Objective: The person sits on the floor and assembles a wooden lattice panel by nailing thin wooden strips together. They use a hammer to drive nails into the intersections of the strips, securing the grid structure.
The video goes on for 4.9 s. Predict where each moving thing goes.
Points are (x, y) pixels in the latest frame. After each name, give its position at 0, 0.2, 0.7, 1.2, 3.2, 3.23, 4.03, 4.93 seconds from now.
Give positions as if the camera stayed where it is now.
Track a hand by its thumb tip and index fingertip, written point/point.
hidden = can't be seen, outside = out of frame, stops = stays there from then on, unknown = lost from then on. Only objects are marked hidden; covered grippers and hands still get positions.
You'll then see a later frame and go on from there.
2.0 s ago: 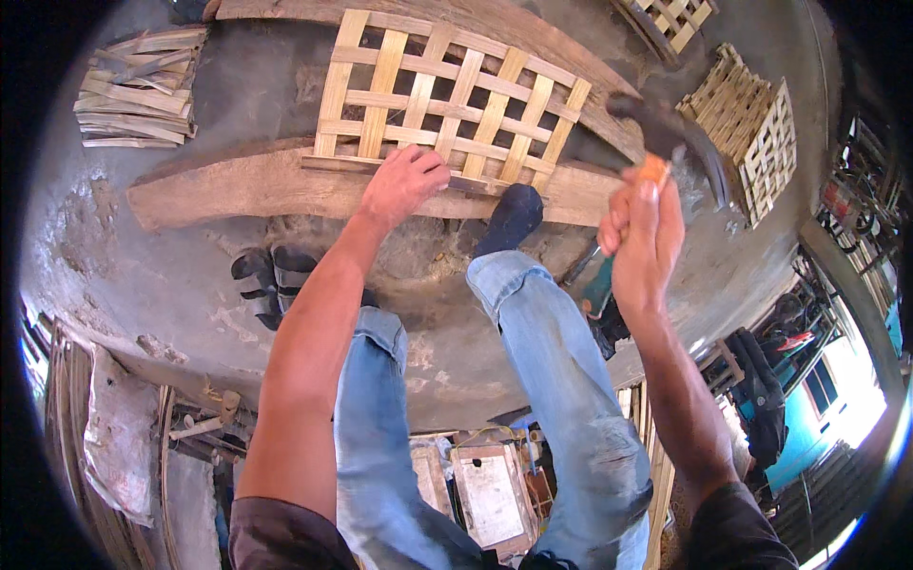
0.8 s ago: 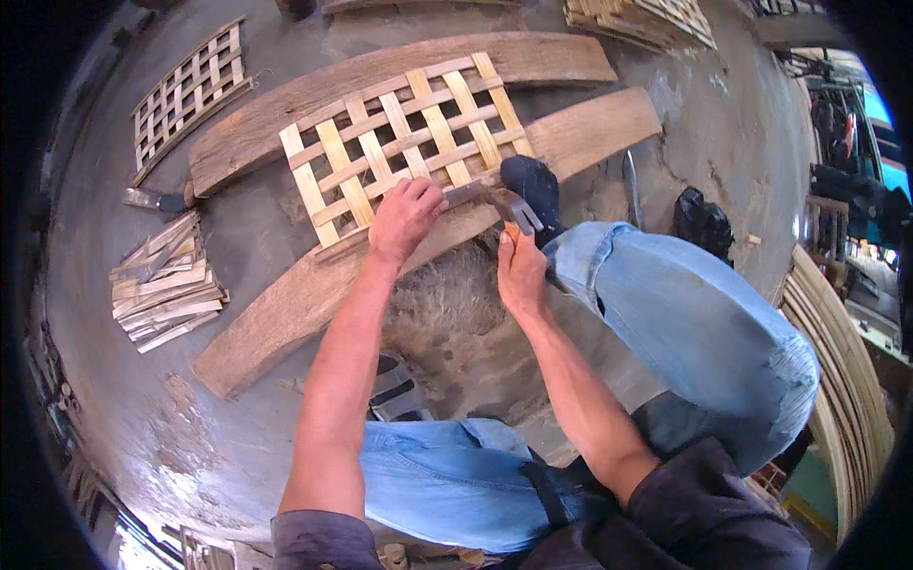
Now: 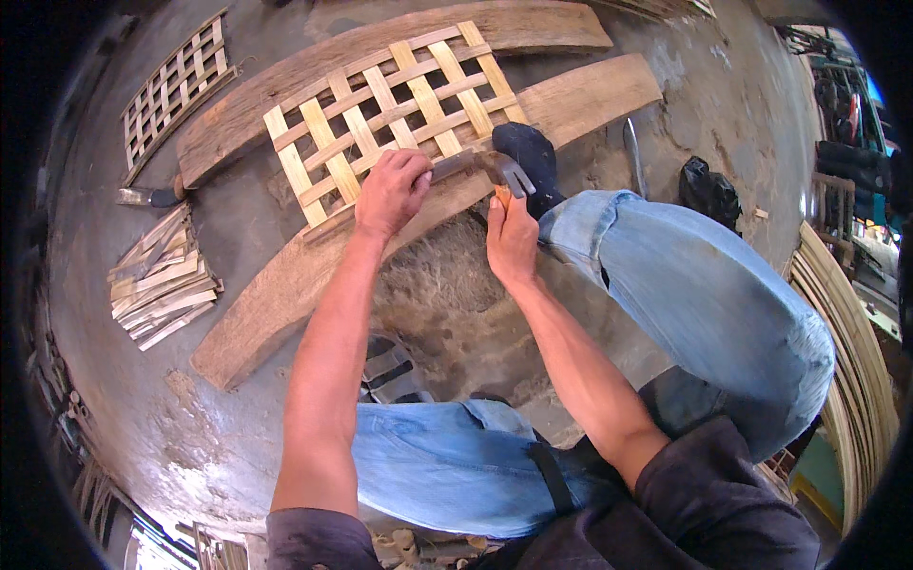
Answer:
claw hammer with orange and teal handle: (504, 195) (498, 198) (502, 196) (492, 201) (513, 165) (513, 166) (507, 184) (504, 190)
left hand: (425, 176)/(427, 168) (407, 165)/(416, 156) (424, 173)/(421, 161) (439, 173)/(433, 160) (405, 200)/(398, 171) (406, 201)/(398, 173) (410, 191)/(400, 173) (372, 210)/(371, 183)
right hand: (492, 201)/(501, 196) (489, 203)/(498, 200) (492, 200)/(498, 196) (484, 206)/(489, 197) (494, 170)/(510, 173) (495, 170)/(510, 175) (491, 186)/(505, 190) (488, 196)/(501, 189)

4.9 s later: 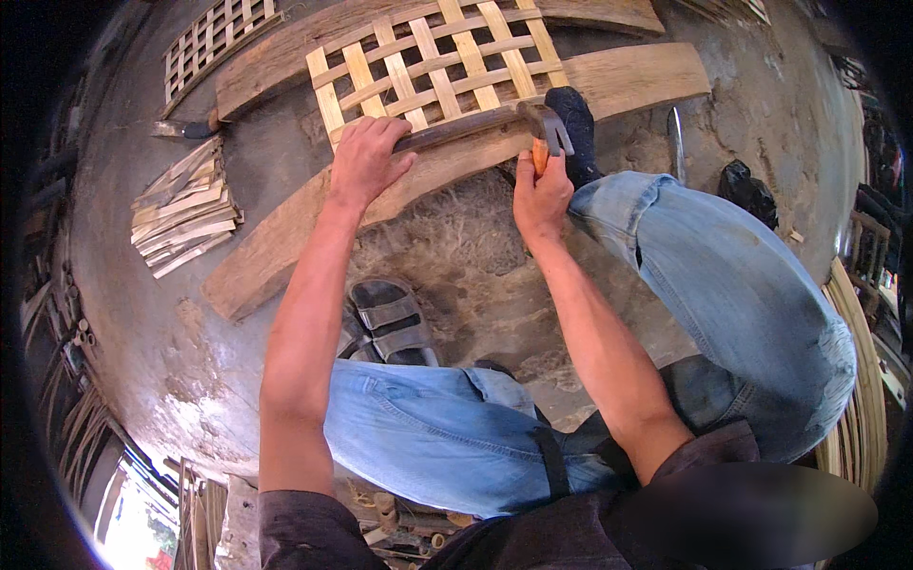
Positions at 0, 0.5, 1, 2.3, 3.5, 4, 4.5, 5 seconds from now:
claw hammer with orange and teal handle: (541, 152) (539, 151) (538, 163) (534, 160) (536, 159) (639, 19) (617, 99) (588, 93)
left hand: (404, 155)/(407, 128) (412, 156)/(413, 124) (478, 124)/(474, 109) (476, 138)/(476, 115) stops
right hand: (524, 155)/(538, 152) (520, 154)/(536, 152) (525, 170)/(536, 163) (524, 165)/(531, 161) (527, 163)/(534, 153) (620, 6)/(633, 20) (585, 104)/(610, 100) (589, 118)/(595, 92)

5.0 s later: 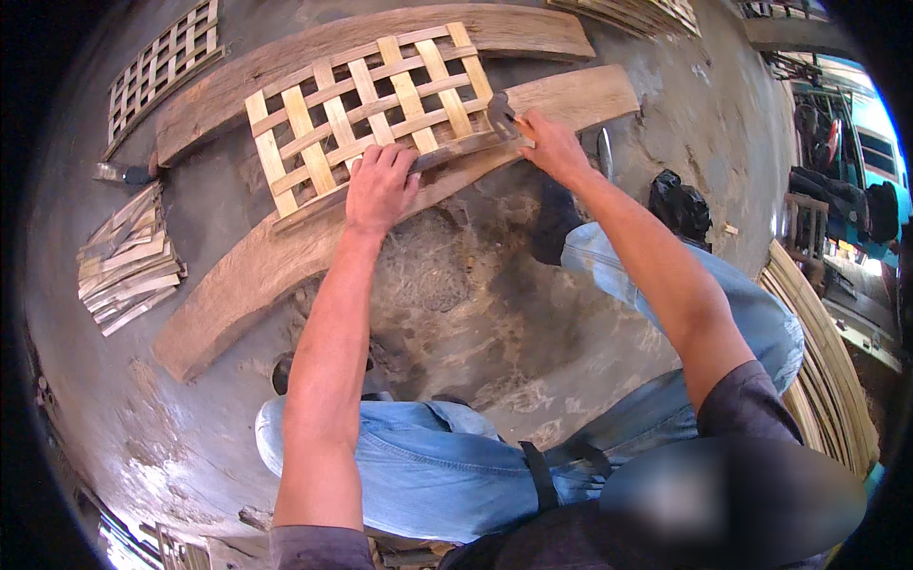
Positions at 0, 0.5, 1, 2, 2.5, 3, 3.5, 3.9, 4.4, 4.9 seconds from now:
claw hammer with orange and teal handle: (519, 124) (516, 127) (516, 125) (475, 185) (472, 177) (435, 234) (474, 214) (473, 189) (467, 170) (451, 171)
right hand: (521, 149)/(526, 123) (514, 143)/(524, 123) (513, 142)/(523, 120) (469, 193)/(472, 185) (466, 184)/(470, 180) (421, 238)/(419, 228) (467, 217)/(468, 215) (465, 196)/(469, 196) (460, 178)/(465, 172) (446, 182)/(456, 177)

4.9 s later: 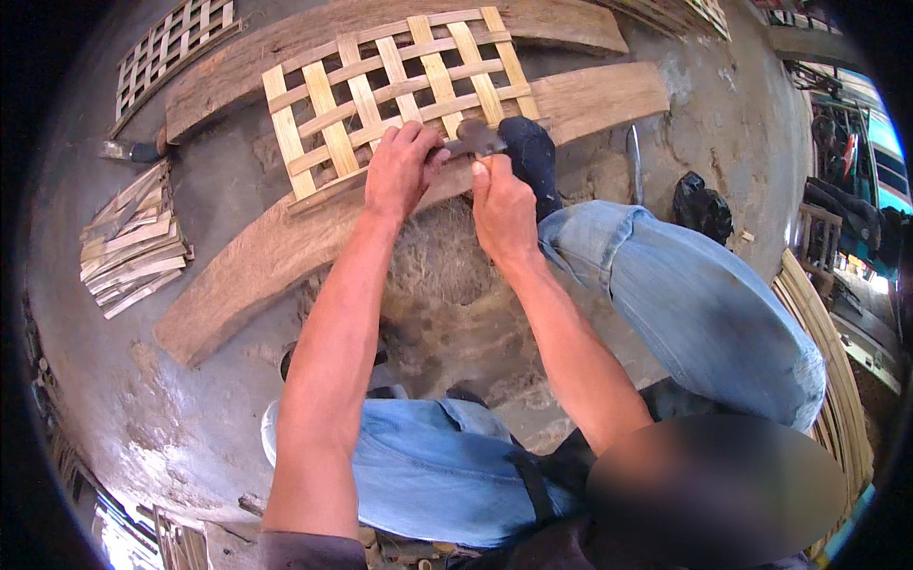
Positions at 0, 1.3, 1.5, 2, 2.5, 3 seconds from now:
claw hammer with orange and teal handle: (481, 160) (456, 172) (471, 177) (501, 166) (502, 165) (511, 166)
left hand: (443, 155)/(436, 145) (406, 169)/(413, 150) (410, 168)/(410, 152) stops
right hand: (476, 170)/(486, 166) (455, 192)/(470, 183) (468, 183)/(475, 179) (500, 162)/(489, 176) (498, 163)/(493, 175) (499, 170)/(508, 162)

